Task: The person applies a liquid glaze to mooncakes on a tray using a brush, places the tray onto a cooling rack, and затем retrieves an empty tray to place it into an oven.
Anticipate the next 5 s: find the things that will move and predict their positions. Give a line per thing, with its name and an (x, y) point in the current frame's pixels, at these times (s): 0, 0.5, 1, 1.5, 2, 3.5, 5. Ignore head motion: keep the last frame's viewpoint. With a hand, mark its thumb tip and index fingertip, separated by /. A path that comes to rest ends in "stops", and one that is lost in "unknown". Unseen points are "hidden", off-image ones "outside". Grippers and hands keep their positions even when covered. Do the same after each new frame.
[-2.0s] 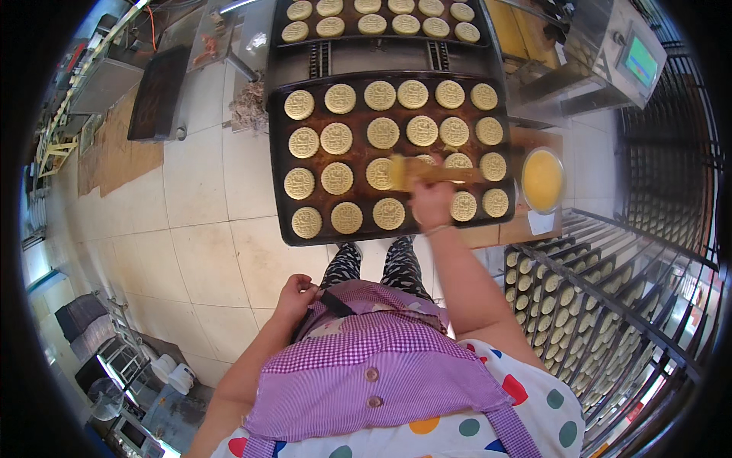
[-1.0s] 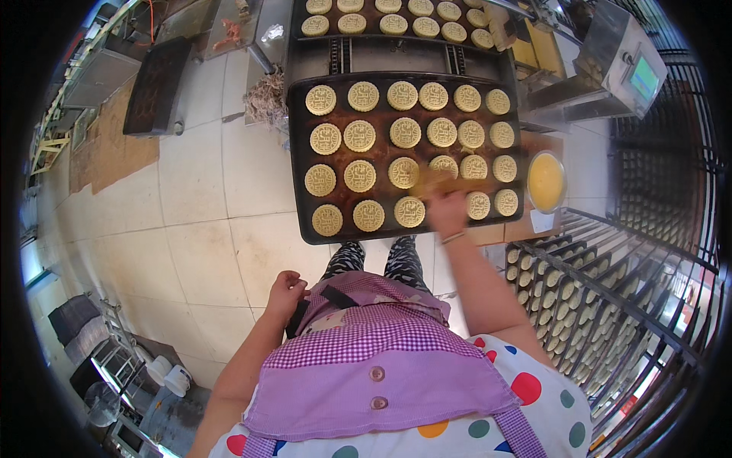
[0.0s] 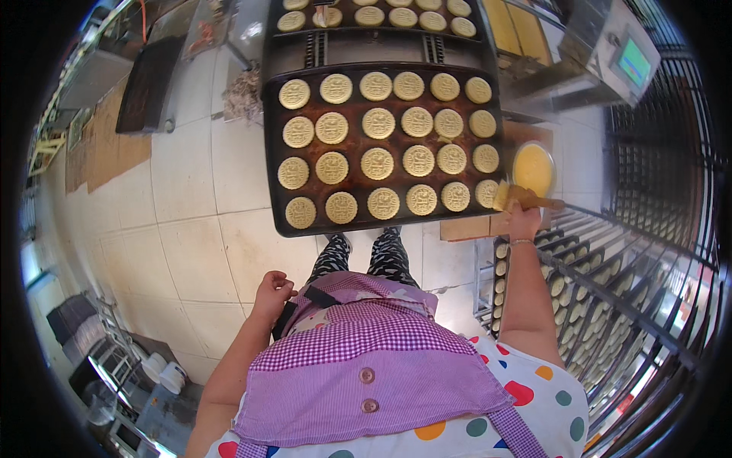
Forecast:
wooden pastry brush: (524, 199) (283, 196) (270, 70) (334, 76) (478, 95) (346, 218) (499, 202)
left hand: (290, 285)/(285, 277) (279, 293)/(275, 287) (277, 300)/(273, 295) (286, 237)/(281, 227) (273, 230)/(270, 222) (273, 221)/(271, 211) (251, 227)/(248, 218)
right hand: (510, 200)/(513, 198) (294, 209)/(294, 198) (282, 84)/(286, 78) (335, 99)/(342, 95) (465, 113)/(469, 111) (343, 226)/(346, 225) (493, 203)/(494, 197)

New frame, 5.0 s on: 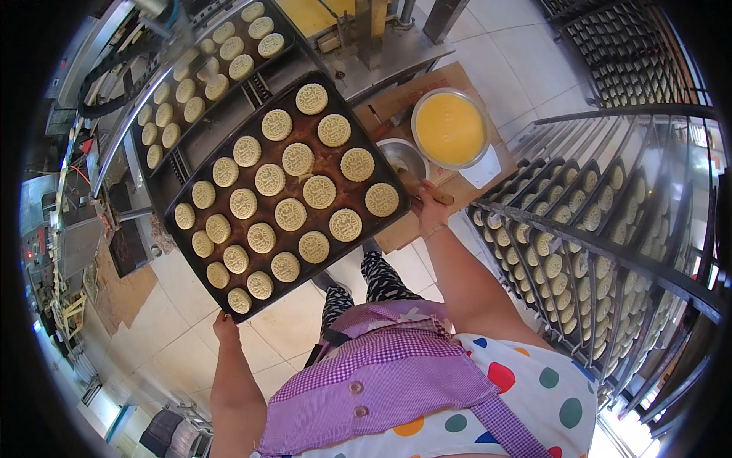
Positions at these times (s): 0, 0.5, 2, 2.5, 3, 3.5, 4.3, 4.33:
black tray of mooncakes: (284, 195) (282, 196) (456, 345) (469, 282) (480, 250) hidden hidden hidden
left hand: (229, 315)/(225, 309) (227, 309)/(224, 306) (363, 330)/(367, 311) (406, 247)/(403, 233) (439, 217)/(438, 212) (373, 299)/(372, 287) (293, 318)/(294, 303) (286, 314)/(287, 299)
right hand: (421, 188)/(422, 180) (428, 194)/(415, 202) (475, 365)/(459, 364) (483, 329)/(469, 329) (493, 293)/(491, 284) (419, 320)/(416, 311) (438, 209)/(444, 202) (437, 210)/(441, 203)

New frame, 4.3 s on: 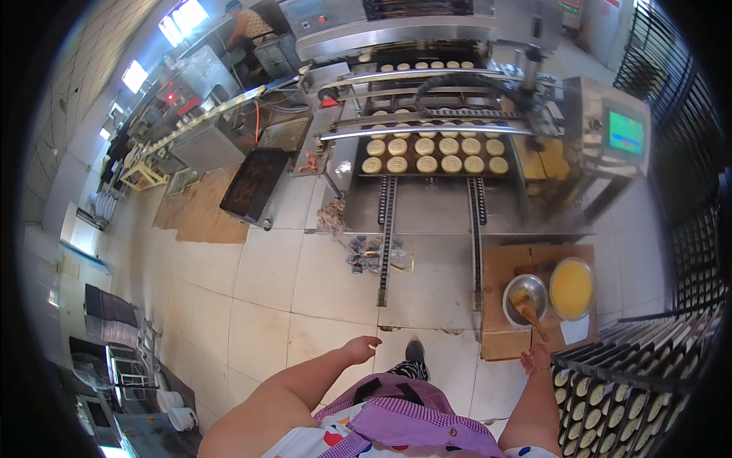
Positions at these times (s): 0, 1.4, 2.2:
wooden pastry brush: (528, 311) (521, 305) (591, 307)
black tray of mooncakes: (435, 151) (444, 209) (449, 252)
left hand: (372, 351)/(380, 343) (405, 259)/(405, 260) (393, 320)/(393, 318)
right hand: (533, 344)/(537, 342) (518, 311)/(521, 301) (585, 305)/(588, 303)

